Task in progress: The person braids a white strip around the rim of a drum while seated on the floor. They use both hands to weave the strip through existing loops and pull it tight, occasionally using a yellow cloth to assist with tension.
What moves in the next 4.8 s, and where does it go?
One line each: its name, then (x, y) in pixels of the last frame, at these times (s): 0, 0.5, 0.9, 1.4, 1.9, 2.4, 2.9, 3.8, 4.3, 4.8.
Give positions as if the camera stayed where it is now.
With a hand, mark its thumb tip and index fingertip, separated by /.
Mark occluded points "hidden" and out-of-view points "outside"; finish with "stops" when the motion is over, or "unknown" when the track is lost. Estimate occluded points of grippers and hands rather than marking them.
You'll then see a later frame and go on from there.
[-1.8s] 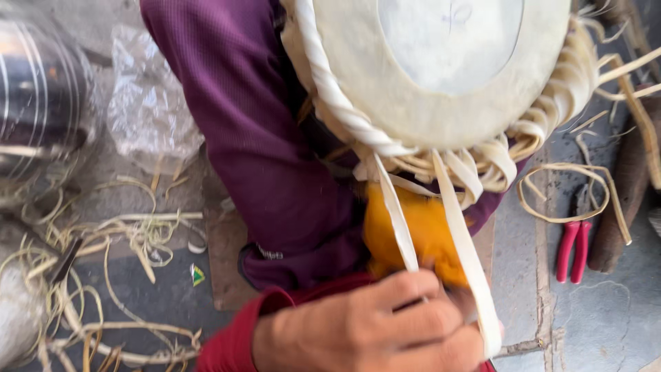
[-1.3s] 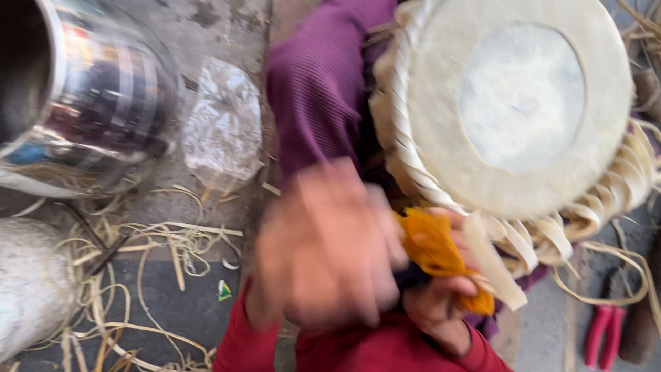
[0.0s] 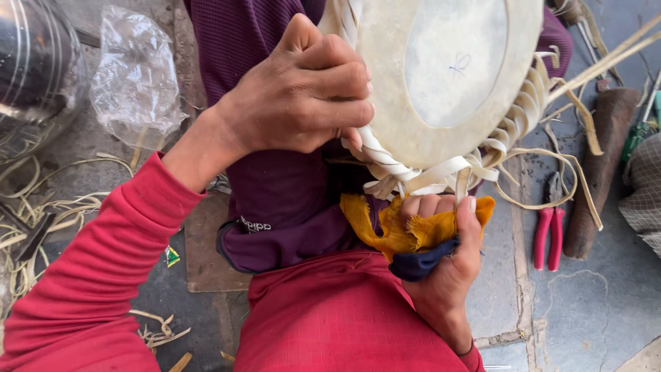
drum with cream skin head: (442, 72) (444, 78) (427, 59) (406, 60) stops
yellow and navy cloth: (415, 232) (417, 246) (404, 237) (386, 238) (486, 273) (370, 242) (437, 245) (395, 241) (383, 221) (369, 196)
white rawhide strip: (449, 176) (448, 190) (434, 188) (392, 246) (358, 244) (359, 214) (377, 263) (415, 181) (407, 176) (278, 140)
left hand: (356, 127)/(343, 118) (364, 142)/(344, 113) (356, 134)/(346, 106) (372, 202)/(381, 186) (332, 241)/(331, 236) (345, 257)/(334, 206) (342, 341)/(354, 305) (395, 249)/(399, 204) (416, 222)/(414, 215) (282, 161)/(321, 188)
right hand: (472, 199)/(445, 235) (472, 214)/(444, 249) (459, 218)/(430, 241) (408, 261)/(408, 241) (485, 295)/(484, 299) (374, 248)/(370, 237) (469, 236)/(451, 244) (366, 225)/(362, 214) (380, 239)/(377, 242) (420, 227)/(411, 206)

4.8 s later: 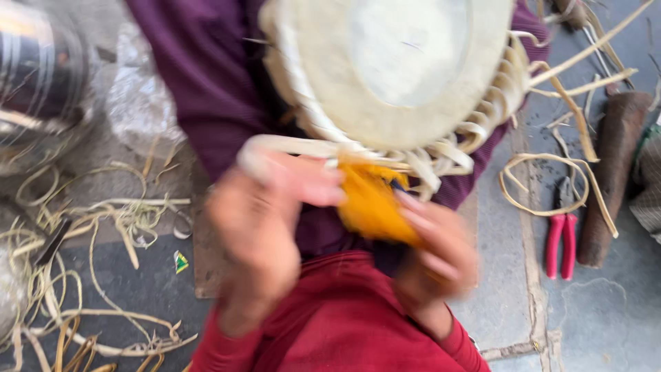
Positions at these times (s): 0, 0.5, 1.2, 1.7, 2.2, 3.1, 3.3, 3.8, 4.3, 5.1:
drum with cream skin head: (398, 57) (398, 57) (398, 57) (356, 12) (366, 26) (363, 26) (357, 31) (356, 46) (368, 38) (368, 38)
yellow and navy cloth: (374, 202) (349, 211) (378, 194) (397, 185) (409, 202) (354, 214) (394, 205) (394, 243) (375, 224) (447, 259)
white rawhide strip: (284, 147) (280, 142) (316, 182) (376, 173) (381, 197) (380, 224) (375, 197) (393, 169) (362, 167) (337, 176)
left hand: (286, 166)/(325, 193) (304, 185)/(296, 171) (351, 202)/(325, 151) (338, 145)/(319, 119) (368, 152)/(355, 138) (370, 161)/(351, 156) (362, 159)/(341, 156) (359, 154)/(339, 141) (334, 187)/(336, 174) (365, 181)/(353, 151)
right hand: (425, 233)/(416, 212) (374, 185)/(373, 166) (382, 165)/(412, 148) (398, 152)/(429, 137) (394, 182)/(424, 176) (414, 194)/(389, 178) (411, 172)/(379, 166) (452, 191)/(428, 189) (402, 176)/(408, 169) (519, 181)/(494, 185)

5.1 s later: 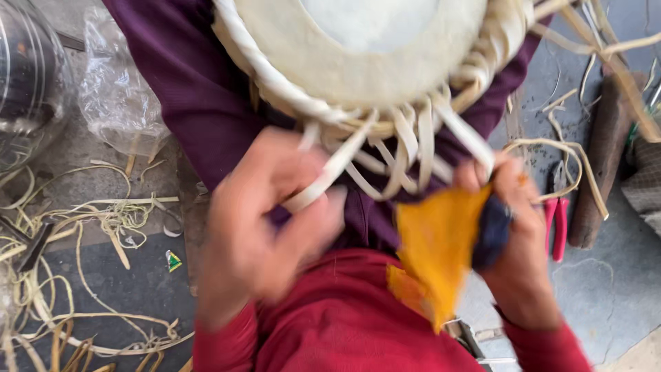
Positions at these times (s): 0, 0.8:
yellow and navy cloth: (444, 248) (390, 223)
left hand: (362, 180)/(348, 148) (320, 229)/(309, 219)
right hand: (516, 168)/(491, 173) (386, 165)/(388, 161)

